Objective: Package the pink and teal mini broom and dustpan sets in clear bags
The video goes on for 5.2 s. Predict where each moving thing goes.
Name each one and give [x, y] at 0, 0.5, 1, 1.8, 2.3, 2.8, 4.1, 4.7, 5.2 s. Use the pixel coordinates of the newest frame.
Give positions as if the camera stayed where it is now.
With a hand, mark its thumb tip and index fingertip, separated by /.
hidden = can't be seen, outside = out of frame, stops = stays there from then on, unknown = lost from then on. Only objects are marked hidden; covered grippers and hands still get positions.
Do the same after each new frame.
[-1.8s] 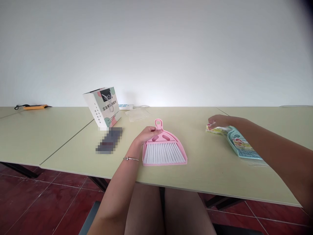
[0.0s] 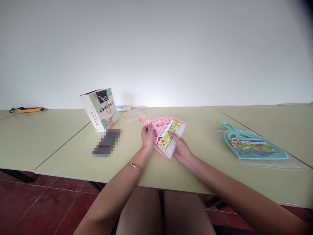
pink dustpan: [165, 134] [179, 128] [182, 127] [170, 131] [171, 130] [172, 127] [169, 150] stops
pink mini broom with white bristles: [162, 131] [176, 125] [179, 124] [167, 129] [167, 126] [169, 124] [168, 147] stops
yellow-green paper label: [168, 135] [185, 128] [190, 126] [175, 132] [175, 134] [176, 133] [168, 150] stops
clear plastic bag: [134, 116] [136, 115] [150, 127] [148, 120] [163, 119] [166, 121] [168, 149] [170, 152] [169, 149]
left hand: [152, 123]/[153, 127] [143, 120]/[141, 119] [145, 127]/[142, 128] [155, 129]/[156, 131] [165, 135]/[166, 137] [165, 129]/[160, 126] [159, 179]/[156, 143] [157, 171]/[167, 168] [152, 158]/[152, 162]
right hand: [170, 133]/[169, 132] [185, 128]/[186, 127] [190, 127]/[189, 124] [176, 131]/[175, 129] [175, 130]/[174, 129] [178, 130]/[179, 127] [187, 161]/[184, 147] [189, 161]/[194, 151] [186, 159]/[183, 159]

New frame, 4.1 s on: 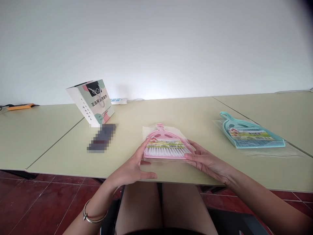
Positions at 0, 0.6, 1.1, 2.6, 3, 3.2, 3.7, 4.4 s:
pink dustpan: [165, 144] [167, 143] [166, 143] [153, 125] [156, 116] [157, 120] [159, 126] [153, 123]
pink mini broom with white bristles: [164, 140] [165, 139] [165, 139] [150, 123] [153, 116] [154, 120] [156, 125] [152, 122]
yellow-green paper label: [165, 144] [165, 144] [165, 145] [156, 130] [158, 120] [159, 124] [164, 128] [168, 130]
clear plastic bag: [165, 143] [167, 145] [166, 142] [153, 125] [156, 113] [155, 117] [132, 111] [126, 110]
left hand: [155, 173]/[152, 137] [154, 165]/[163, 162] [149, 152]/[148, 156] [145, 129]/[142, 124] [141, 111]/[136, 107] [140, 114]/[139, 117] [114, 115]/[111, 112] [143, 112]/[144, 111]
right hand: [184, 154]/[181, 140] [187, 153]/[192, 143] [183, 152]/[181, 152] [162, 128]/[166, 126] [165, 119]/[170, 116] [167, 122]/[169, 118] [170, 124]/[170, 120] [165, 119]/[166, 120]

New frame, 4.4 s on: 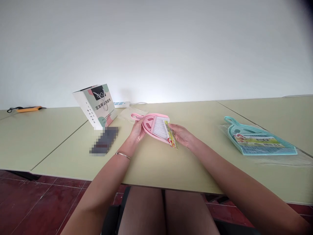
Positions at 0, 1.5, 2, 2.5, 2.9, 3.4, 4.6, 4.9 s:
pink dustpan: [156, 127] [139, 123] [139, 124] [141, 126] [130, 126] stops
pink mini broom with white bristles: [155, 126] [161, 129] [160, 138] stops
yellow-green paper label: [171, 134] [187, 125] stops
teal dustpan: [260, 139] [260, 139] [260, 139] [238, 136] [180, 126] [153, 119] [161, 124] [163, 131]
teal mini broom with blue bristles: [255, 136] [255, 136] [255, 136] [237, 132] [178, 123] [151, 116] [159, 122] [161, 129]
yellow-green paper label: [258, 141] [258, 141] [258, 141] [236, 136] [179, 126] [155, 120] [186, 125] [194, 128]
clear plastic bag: [264, 144] [264, 144] [264, 144] [239, 139] [181, 131] [155, 123] [129, 113] [129, 113]
left hand: [146, 116]/[146, 115] [140, 126]/[138, 125] [136, 133]/[139, 133] [135, 125]/[142, 123] [152, 119]/[150, 116] [142, 114]/[138, 117] [152, 120]/[150, 111] [158, 125]/[158, 118]
right hand: [168, 124]/[169, 124] [166, 135]/[160, 138] [193, 119]/[188, 117] [247, 129]/[257, 130] [188, 112]/[192, 115] [167, 124]/[169, 123] [181, 119]/[186, 117] [161, 130]/[162, 124]

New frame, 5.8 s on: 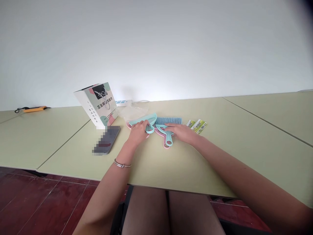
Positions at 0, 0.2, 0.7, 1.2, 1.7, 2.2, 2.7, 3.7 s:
teal dustpan: [144, 121] [147, 120] [137, 136] [153, 152] [162, 142] [161, 144] [162, 144] [157, 144]
teal mini broom with blue bristles: [167, 127] [168, 129] [166, 128] [166, 128] [166, 128] [166, 128] [173, 124] [159, 145]
left hand: [145, 133]/[149, 128] [146, 122]/[146, 120] [111, 106]/[119, 110] [141, 112]/[151, 109] [156, 123]/[159, 121] [158, 125]/[161, 126] [157, 124]/[160, 125] [156, 120]/[159, 127]
right hand: [174, 132]/[163, 131] [175, 133]/[162, 130] [179, 121]/[171, 114] [167, 126]/[162, 128] [170, 125]/[170, 127] [174, 135]/[167, 129] [175, 129]/[169, 128] [167, 127]/[168, 128]

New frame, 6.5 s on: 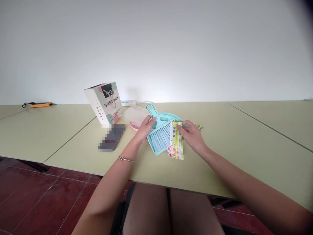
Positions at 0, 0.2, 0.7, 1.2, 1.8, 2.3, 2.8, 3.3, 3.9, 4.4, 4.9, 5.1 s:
teal dustpan: [164, 130] [162, 129] [162, 128] [163, 129] [166, 130] [169, 128] [187, 119] [184, 120] [181, 124] [195, 126] [196, 124] [198, 124]
teal mini broom with blue bristles: [161, 127] [160, 126] [160, 126] [161, 126] [163, 126] [165, 124] [184, 116] [181, 117] [178, 121] [190, 125] [192, 122] [193, 123]
yellow-green paper label: [176, 140] [179, 138] [173, 143] [171, 133] [168, 134] [170, 131] [189, 118] [188, 119] [186, 121] [199, 123] [201, 121] [203, 121]
clear plastic bag: [136, 115] [136, 115] [136, 115] [136, 115] [136, 115] [136, 115] [136, 115] [138, 115] [140, 116] [161, 134] [165, 132] [160, 127]
left hand: [156, 117]/[156, 117] [154, 116]/[154, 118] [153, 117]/[154, 119] [154, 117]/[155, 119] [167, 132]/[160, 121] [168, 128]/[162, 119] [154, 128]/[154, 131] [147, 123]/[145, 127] [136, 124]/[140, 124] [138, 124]/[141, 123] [154, 143]/[157, 138] [151, 131]/[153, 132]
right hand: [174, 125]/[181, 130] [176, 123]/[181, 127] [171, 130]/[174, 127] [178, 123]/[181, 125] [176, 124]/[181, 126] [175, 124]/[173, 123] [191, 118]/[192, 116] [190, 118]/[191, 116] [188, 119]/[186, 117] [199, 119]/[195, 120] stops

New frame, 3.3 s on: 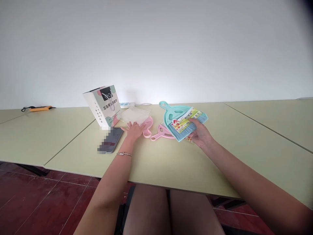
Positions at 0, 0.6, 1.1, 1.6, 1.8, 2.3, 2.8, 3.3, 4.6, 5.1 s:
teal dustpan: [182, 121] [179, 125] [192, 127] [193, 124] [195, 125] [179, 130] [165, 136] [164, 132] [168, 126] [171, 140]
teal mini broom with blue bristles: [179, 118] [176, 122] [188, 125] [189, 123] [191, 124] [175, 128] [163, 132] [161, 128] [167, 123] [171, 136]
yellow-green paper label: [185, 119] [184, 122] [196, 124] [198, 121] [200, 122] [183, 126] [167, 134] [167, 135] [168, 130] [168, 142]
clear plastic bag: [136, 117] [138, 117] [157, 135] [159, 134] [155, 129] [150, 121] [153, 122] [154, 122] [164, 117] [169, 127]
left hand: [146, 124]/[144, 128] [135, 126]/[139, 126] [136, 125]/[140, 124] [153, 144]/[155, 139] [150, 132]/[151, 133] [150, 124]/[151, 126] [159, 127]/[160, 129] [163, 130]/[165, 133] [162, 132]/[158, 122] [161, 143]/[162, 131]
right hand: [188, 119]/[188, 117] [186, 120]/[184, 118] [196, 120]/[193, 120] [198, 119]/[195, 118] [198, 119]/[194, 120] [184, 123]/[180, 122] [172, 130]/[169, 128] [170, 131]/[169, 127] unknown

